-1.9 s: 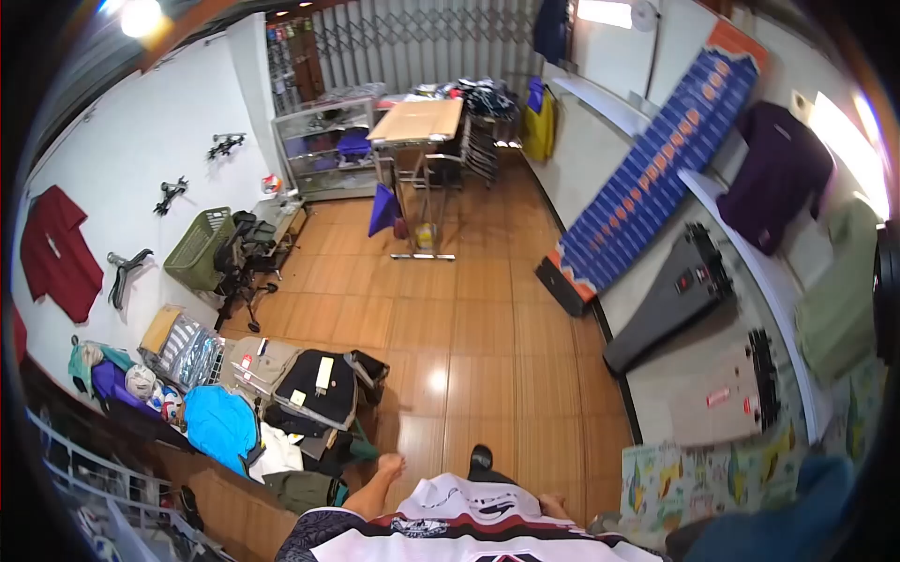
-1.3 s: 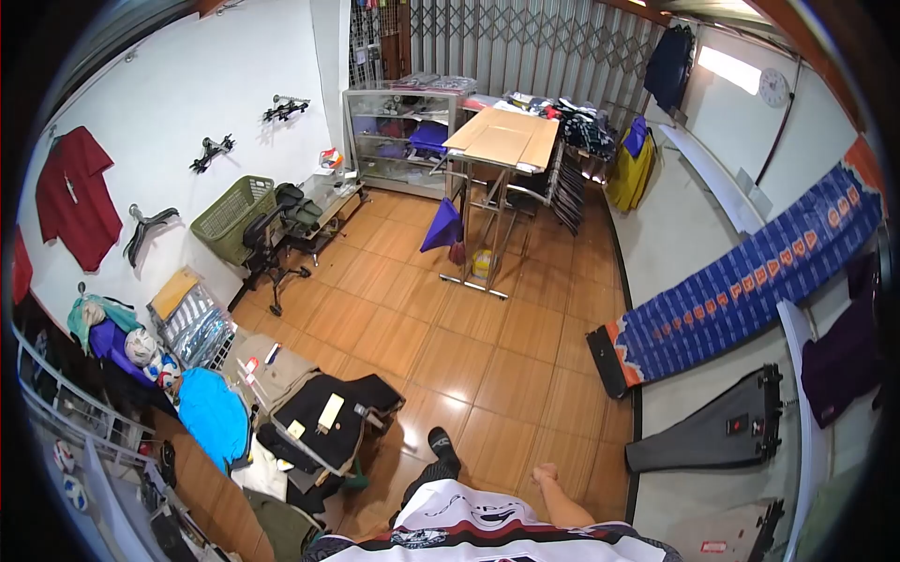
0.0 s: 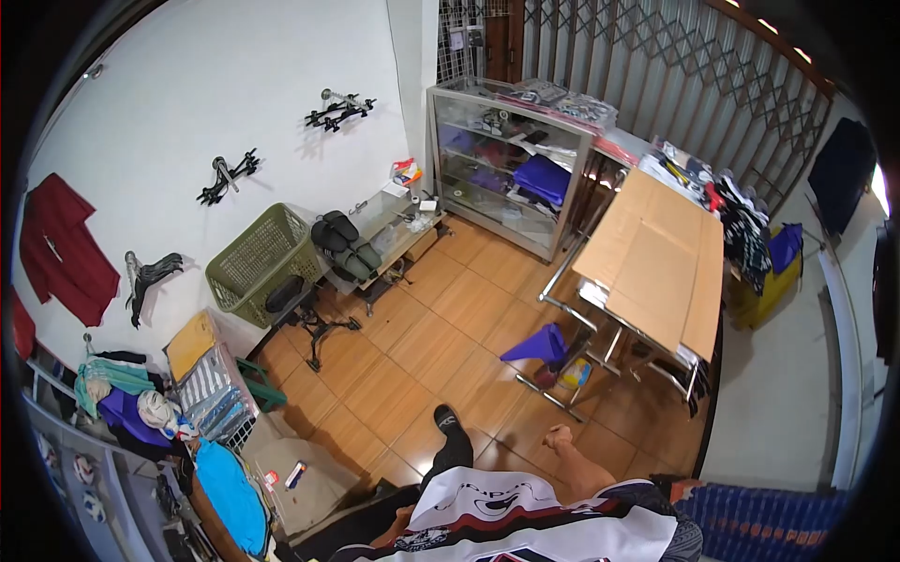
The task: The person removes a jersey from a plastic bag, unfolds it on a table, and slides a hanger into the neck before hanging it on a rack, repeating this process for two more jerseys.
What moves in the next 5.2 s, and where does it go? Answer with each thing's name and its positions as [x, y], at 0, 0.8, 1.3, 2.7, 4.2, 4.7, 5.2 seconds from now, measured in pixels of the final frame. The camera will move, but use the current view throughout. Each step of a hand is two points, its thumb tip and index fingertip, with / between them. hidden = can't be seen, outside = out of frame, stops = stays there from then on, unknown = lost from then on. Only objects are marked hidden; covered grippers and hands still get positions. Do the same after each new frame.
navy and beige number 98 jersey: [689, 164] [689, 164] [689, 164] [683, 169] [679, 181] [657, 224] [641, 235]
clear plastic bag: [689, 164] [689, 164] [689, 164] [681, 169] [678, 181] [655, 227] [639, 239]
left hand: [414, 498]/[416, 505] [404, 320]/[406, 324] [432, 271]/[430, 271] [657, 150]/[663, 145] [663, 127]/[663, 132] [625, 172]/[636, 176] [612, 182]/[619, 186]
right hand: [537, 438]/[547, 434] [494, 328]/[501, 331] [525, 264]/[529, 260] [664, 151]/[668, 156] [684, 142]/[696, 144] [659, 195]/[655, 198] [628, 217]/[626, 224]

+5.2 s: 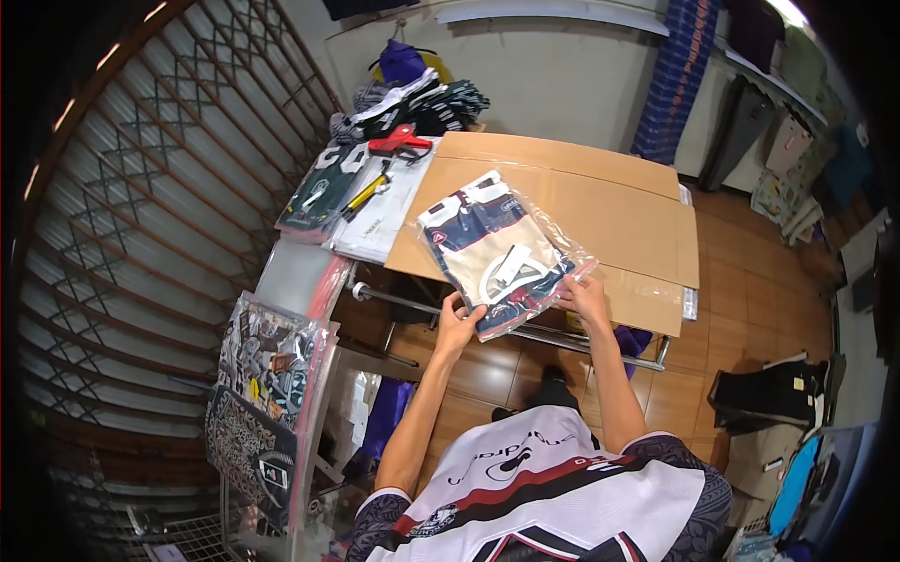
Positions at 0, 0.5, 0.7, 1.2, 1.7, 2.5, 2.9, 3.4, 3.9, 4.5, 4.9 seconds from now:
navy and beige number 98 jersey: [495, 256] [596, 245] [607, 241] [620, 228] [613, 235] [616, 237] [619, 237] [619, 233] stops
clear plastic bag: [502, 259] [603, 249] [613, 247] [626, 233] [621, 236] [624, 236] [626, 237] stops
left hand: [485, 306]/[464, 292] [589, 297]/[570, 264] [608, 301]/[590, 270] [658, 276]/[647, 255] [679, 264]/[677, 250] [681, 262]/[677, 250] [676, 258]/[672, 255] [671, 248]/[668, 244] [662, 245]/[657, 233] [655, 263]/[651, 251] [666, 292]/[657, 273]
right hand: [565, 275]/[562, 277] [660, 263]/[654, 265] [670, 263]/[663, 266] [675, 258]/[668, 261] [671, 258]/[669, 263] [671, 258]/[670, 263] [677, 257]/[675, 264] [674, 260]/[671, 266] [670, 268]/[672, 262] [665, 273]/[671, 257] [665, 275]/[673, 253]

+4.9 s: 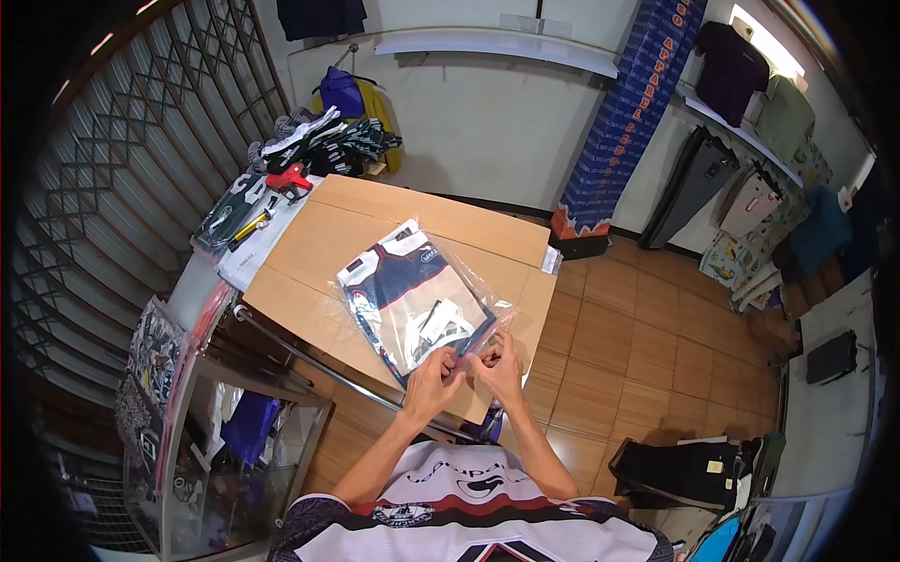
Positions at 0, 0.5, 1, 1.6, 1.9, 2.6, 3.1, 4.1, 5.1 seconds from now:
clear plastic bag: [420, 305] [416, 296] [424, 294] [426, 305] [429, 307] [408, 289] [299, 208] [195, 318] [198, 291]
left hand: [461, 375]/[451, 353] [422, 329]/[413, 317] [418, 305]/[404, 293] [359, 263]/[348, 254] [360, 255]/[357, 258] [340, 214]/[338, 219] [235, 153]/[235, 157] [124, 317]/[116, 309] [152, 282]/[149, 284]
right hand: [472, 355]/[493, 331] [469, 361]/[488, 335] [475, 355]/[488, 340] [417, 382]/[448, 316] [421, 370]/[450, 317] [419, 376]/[458, 311] [423, 384]/[455, 312] [180, 239]/[183, 243] [175, 304]/[174, 277]

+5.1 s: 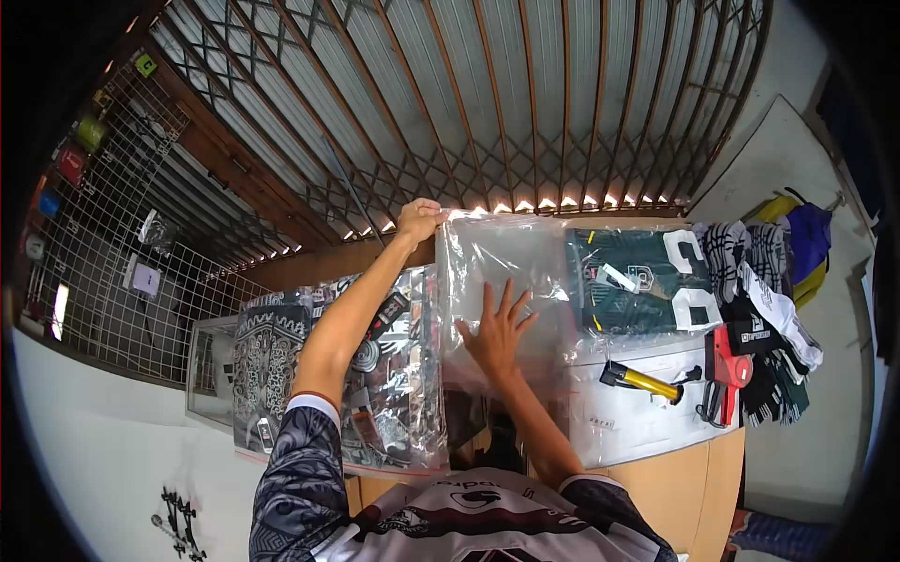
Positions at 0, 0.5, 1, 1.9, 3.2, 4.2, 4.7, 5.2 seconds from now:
clear plastic bag: [501, 295] [499, 297] [499, 295] [495, 327] stops
left hand: [447, 214]/[440, 208] [453, 216]/[436, 200] [483, 419]/[485, 372] [448, 546]/[471, 510] outside outside outside outside
right hand: [459, 323]/[491, 285] [454, 340]/[480, 308] [506, 328]/[537, 308] [487, 470]/[499, 459] outside outside outside outside

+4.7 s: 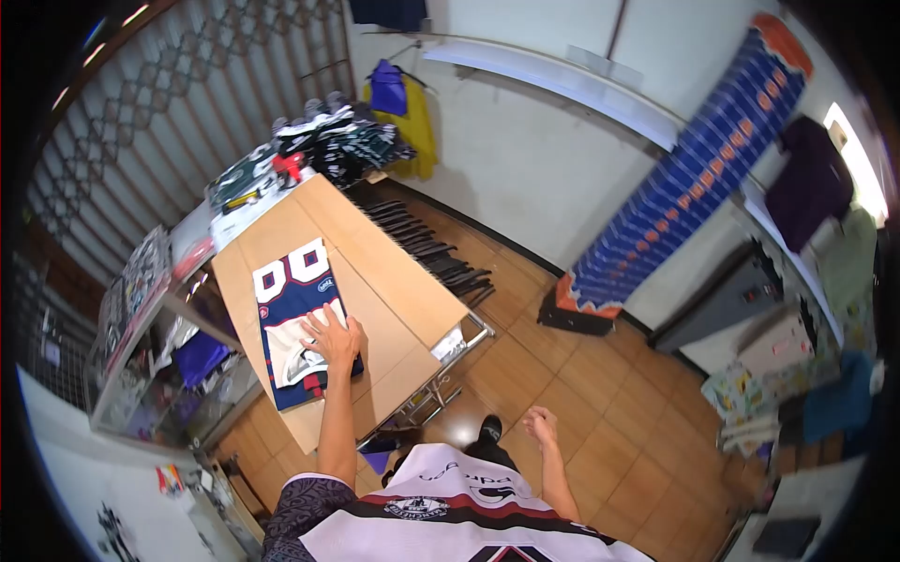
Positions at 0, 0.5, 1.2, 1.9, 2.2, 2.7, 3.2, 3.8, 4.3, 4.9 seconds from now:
navy and beige number 98 jersey: [304, 322] [320, 326] [336, 332] [354, 331] [353, 338] [357, 338] [349, 337] [486, 450] [576, 527] [550, 526]
left hand: [351, 320]/[324, 306] [365, 348]/[352, 323] [381, 388]/[359, 374] [303, 335]/[296, 335] [287, 320]/[276, 315] [287, 310]/[281, 304] [305, 363]/[298, 357] [437, 552]/[421, 561] outside outside
right hand: [530, 410]/[529, 408] [442, 276]/[442, 268] [329, 308]/[321, 294] [375, 344]/[386, 321] [366, 316]/[370, 301] [348, 274]/[347, 266] [398, 305]/[394, 296] [609, 410]/[607, 399] [719, 401]/[736, 397] [676, 367]/[678, 355]

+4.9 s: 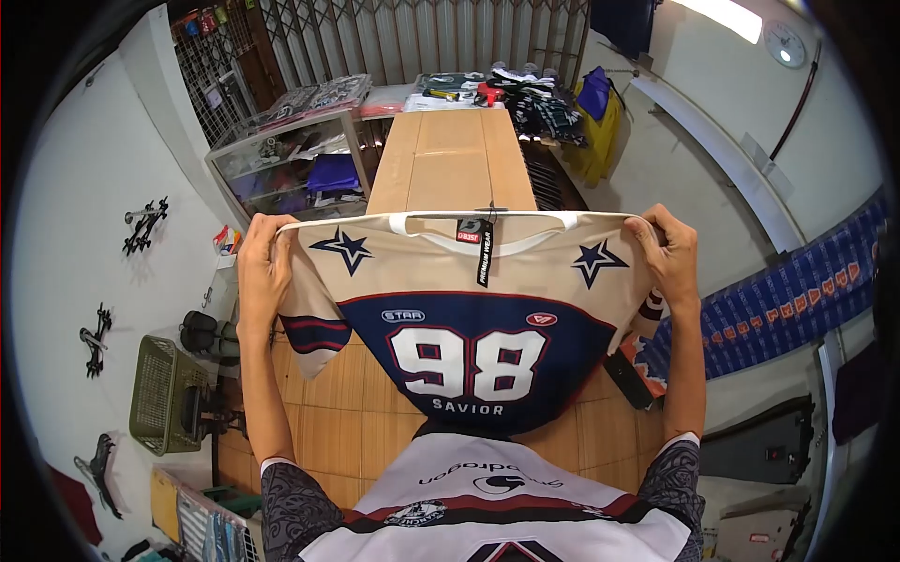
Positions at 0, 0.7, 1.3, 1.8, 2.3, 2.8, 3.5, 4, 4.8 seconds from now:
navy and beige number 98 jersey: [464, 323] [450, 223] [450, 194] [454, 196] [454, 230] [455, 221] [454, 211] stops
left hand: [287, 231]/[291, 222] [334, 155]/[333, 154] [351, 132]/[350, 131] [374, 127]/[369, 126] [424, 188]/[408, 177] unknown
right hand: [630, 218]/[641, 228] [559, 141]/[565, 155] [543, 125]/[549, 135] [519, 109]/[526, 114] [481, 184]/[501, 171] [477, 163]/[494, 152] [504, 207]/[524, 198] [576, 269]/[574, 272] [566, 262]/[561, 270]

